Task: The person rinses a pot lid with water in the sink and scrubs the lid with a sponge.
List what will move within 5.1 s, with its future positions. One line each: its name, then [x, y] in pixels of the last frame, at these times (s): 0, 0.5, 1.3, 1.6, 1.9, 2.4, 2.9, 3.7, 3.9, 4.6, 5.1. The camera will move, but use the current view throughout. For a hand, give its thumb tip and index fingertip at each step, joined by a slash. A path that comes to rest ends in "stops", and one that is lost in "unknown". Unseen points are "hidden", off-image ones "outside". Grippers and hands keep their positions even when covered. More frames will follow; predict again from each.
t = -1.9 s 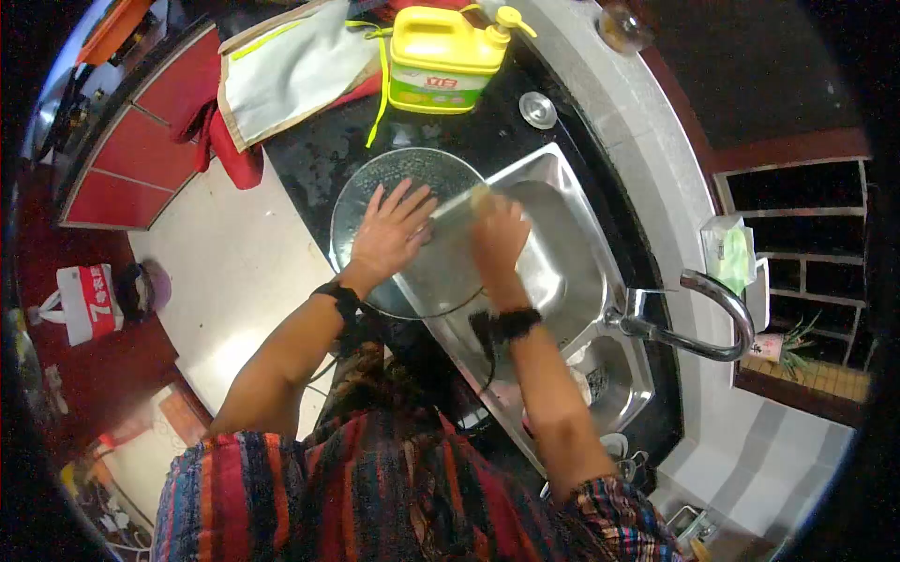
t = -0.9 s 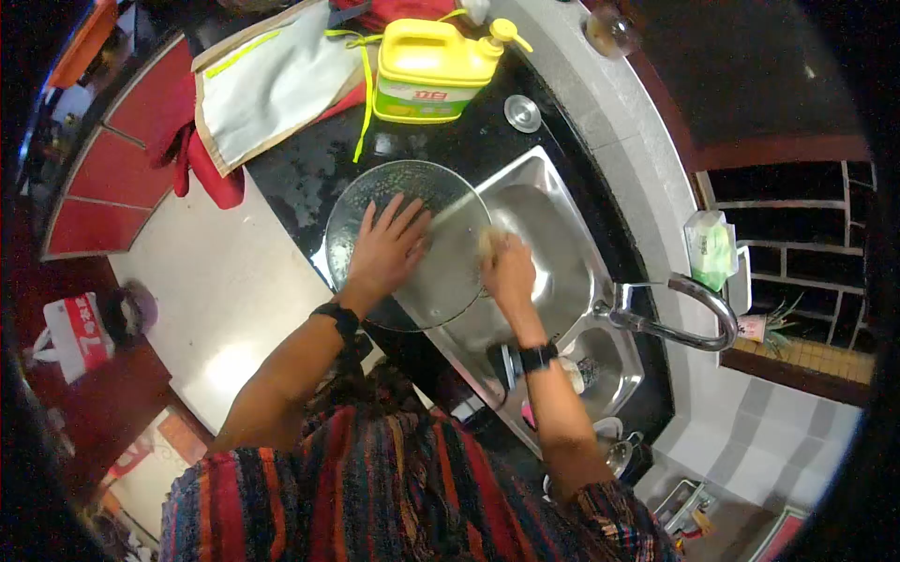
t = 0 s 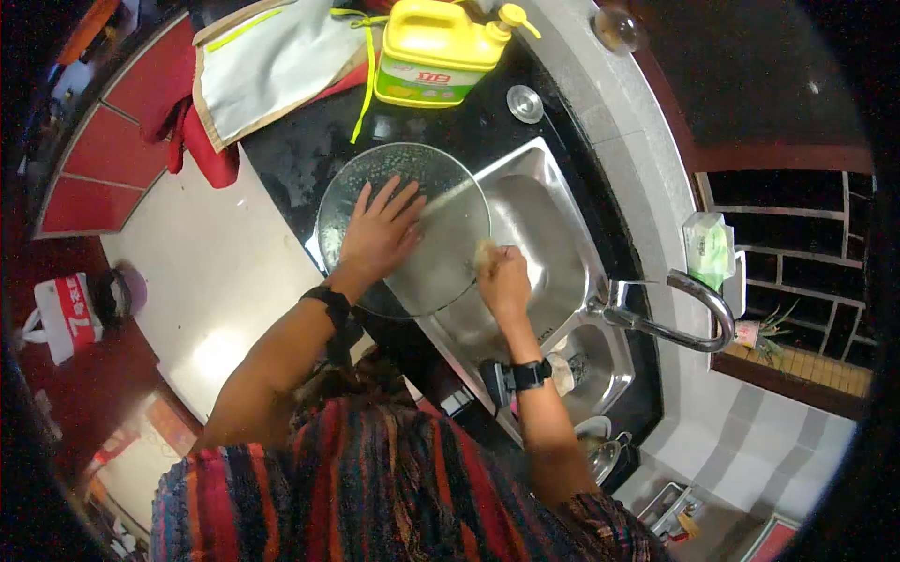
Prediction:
small yellowish sponge: [484, 256] [431, 276] [450, 280] [469, 263] [490, 199] [452, 201] [446, 226] [433, 199] stops
left hand: [413, 229]/[423, 195] [411, 228]/[423, 194] [415, 226]/[424, 195] [416, 226]/[423, 194] [412, 231]/[425, 195] [418, 226]/[422, 193] [410, 223]/[407, 180] stops
right hand: [483, 256]/[489, 246] [443, 272]/[449, 256] [459, 283]/[463, 268] [473, 269]/[477, 257] [489, 217]/[494, 208] [455, 214]/[458, 199] [451, 226]/[453, 215] [443, 215]/[442, 195] stops

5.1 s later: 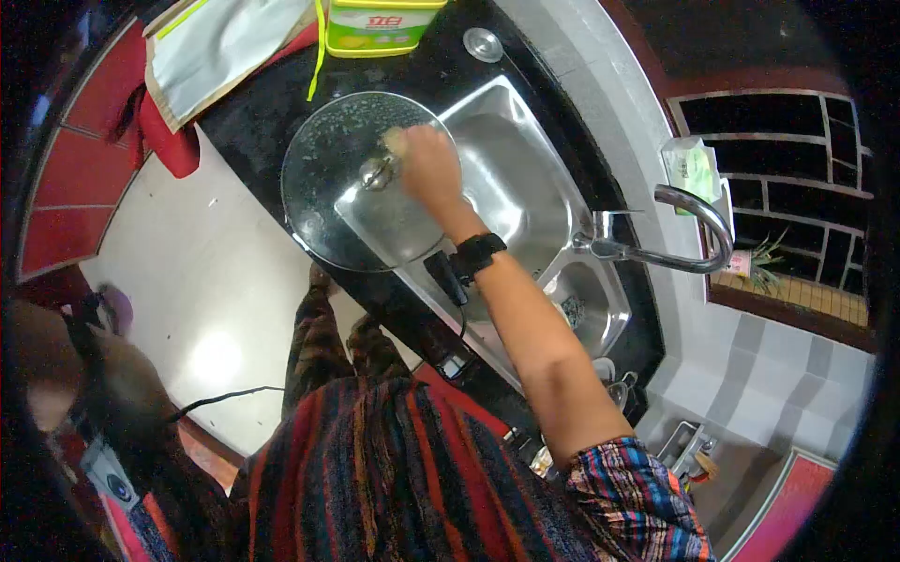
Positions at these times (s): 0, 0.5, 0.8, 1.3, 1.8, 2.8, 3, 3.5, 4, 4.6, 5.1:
small yellowish sponge: [394, 140] [396, 140] [396, 140] [396, 140] [394, 139] [395, 154] [399, 144] [386, 133] [385, 131] [411, 161] [412, 184]
right hand: [408, 152]/[407, 136] [411, 154]/[406, 145] [412, 149]/[405, 140] [410, 145]/[407, 137] [412, 154]/[406, 141] [412, 167]/[407, 149] [414, 158]/[401, 139] [401, 145]/[388, 129] [399, 148]/[389, 133] [422, 179]/[419, 165] [418, 197]/[418, 181]

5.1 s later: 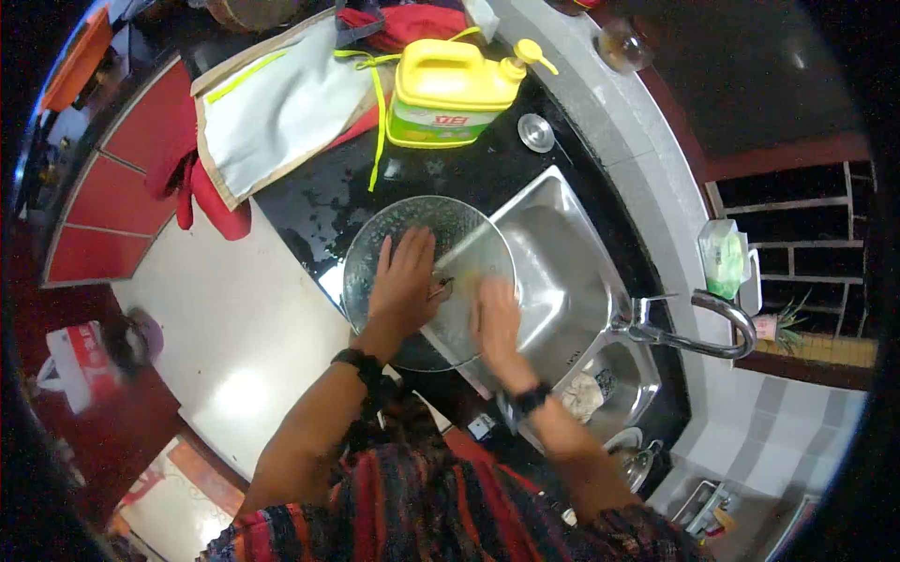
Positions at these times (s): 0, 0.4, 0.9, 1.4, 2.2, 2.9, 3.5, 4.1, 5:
round glass pot lid: [429, 282] [431, 283] [433, 283] [431, 282] [432, 276] [471, 294] [465, 269] [456, 277] [451, 276]
small yellowish sponge: [471, 284] [479, 238] [499, 301] [502, 306] [492, 352] [495, 274] [531, 259] [481, 282] [479, 314]
left hand: [437, 282]/[428, 234] [442, 286]/[429, 232] [440, 284]/[429, 232] [436, 282]/[429, 233] [439, 276]/[427, 227] [438, 272]/[439, 235] [430, 266]/[422, 223] [461, 291]/[459, 237] [457, 291]/[448, 233]
right hand: [476, 296]/[478, 282] [483, 252]/[486, 240] [497, 305]/[503, 294] [502, 302]/[506, 292] [502, 315]/[493, 315] [499, 300]/[496, 279] [526, 263]/[536, 240] [490, 293]/[484, 278] [480, 303]/[488, 291]

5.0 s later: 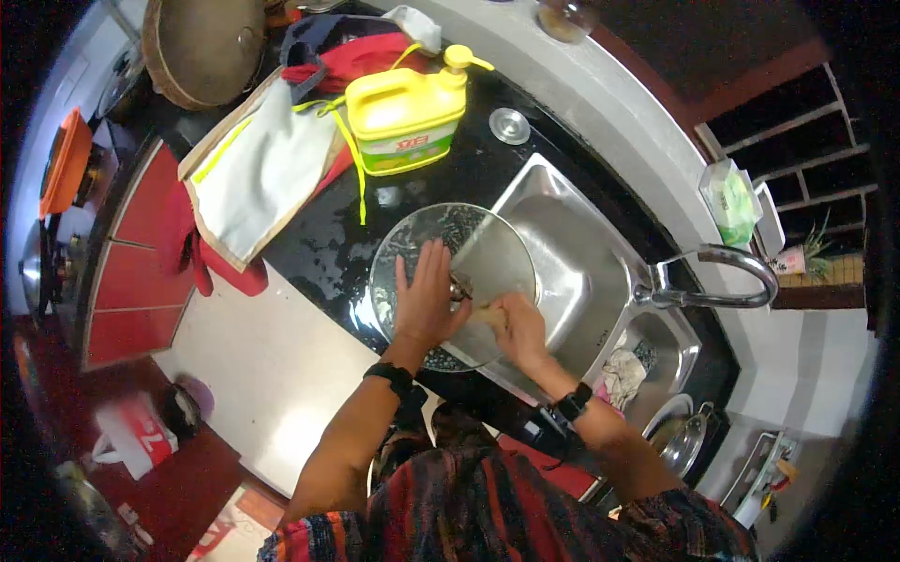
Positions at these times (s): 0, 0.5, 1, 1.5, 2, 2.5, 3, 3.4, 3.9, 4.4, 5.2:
small yellowish sponge: [491, 316] [496, 315] [507, 294] [531, 263] [519, 231] [497, 217] [472, 203] [519, 270] [491, 311] [496, 315] [503, 260]
right hand: [490, 306]/[495, 293] [499, 309]/[501, 298] [507, 292]/[512, 282] [524, 264]/[532, 256] [515, 234]/[523, 225] [504, 222]/[502, 212] [479, 208]/[469, 196] [521, 267]/[518, 256] [497, 316]/[495, 299] [498, 315]/[500, 307] [504, 270]/[502, 249]

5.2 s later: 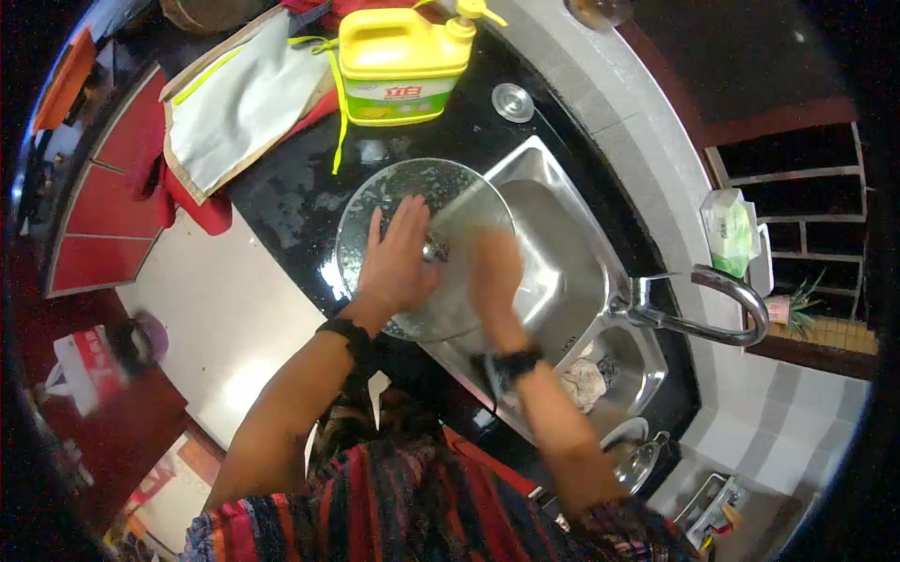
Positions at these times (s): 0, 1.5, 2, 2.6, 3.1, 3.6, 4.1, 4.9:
small yellowish sponge: [478, 239] [472, 199] [502, 203] [497, 292] [479, 308] [489, 286] [517, 238] [447, 287]
left hand: [433, 260]/[423, 205] [421, 250]/[422, 205] stops
right hand: [477, 250]/[480, 228] [479, 206]/[475, 193] [507, 208]/[506, 190] [495, 299]/[501, 283] [488, 298]/[491, 289] [498, 287]/[493, 282] [517, 232]/[512, 229] [455, 277]/[452, 268]

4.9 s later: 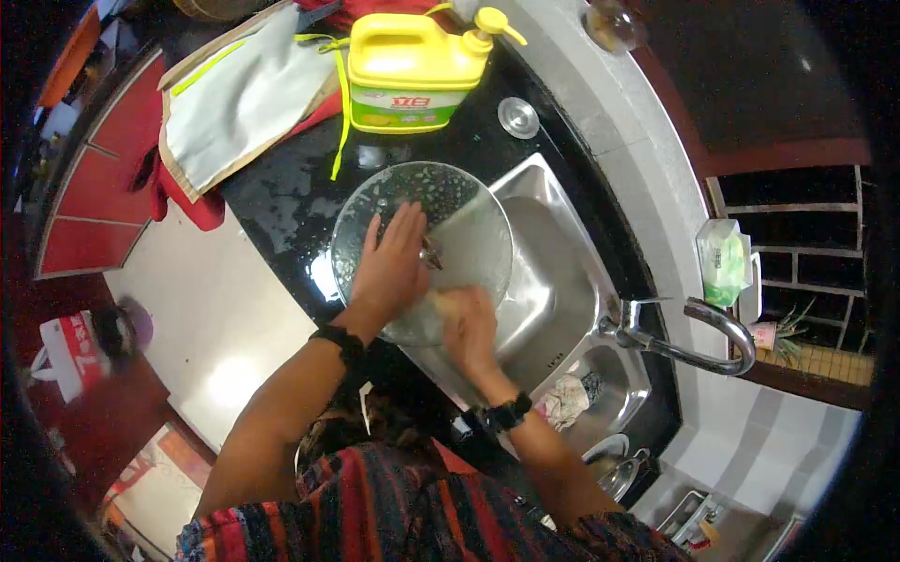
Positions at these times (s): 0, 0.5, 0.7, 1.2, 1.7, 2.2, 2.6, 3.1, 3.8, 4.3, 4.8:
small yellowish sponge: [440, 302] [440, 319] [492, 247] [492, 242] [472, 345] [499, 240] [427, 276] [490, 230] [492, 235] [478, 183] [478, 187]
left hand: [416, 259]/[417, 212] [420, 261]/[419, 213] [422, 263]/[423, 214] [441, 278]/[454, 230] [430, 257]/[440, 242] [407, 268]/[431, 227] [399, 259]/[430, 229] [410, 254]/[440, 227] [429, 248]/[456, 215] [425, 256]/[456, 223] [434, 277]/[464, 244]
right hand: [449, 293]/[446, 284] [444, 316]/[445, 302] [488, 247]/[493, 241] [493, 250]/[495, 240] [486, 325]/[488, 325] [499, 239]/[519, 241] [428, 278]/[439, 273] [484, 241]/[492, 236] [490, 233]/[501, 232] [481, 189]/[485, 191] [481, 196]/[481, 190]

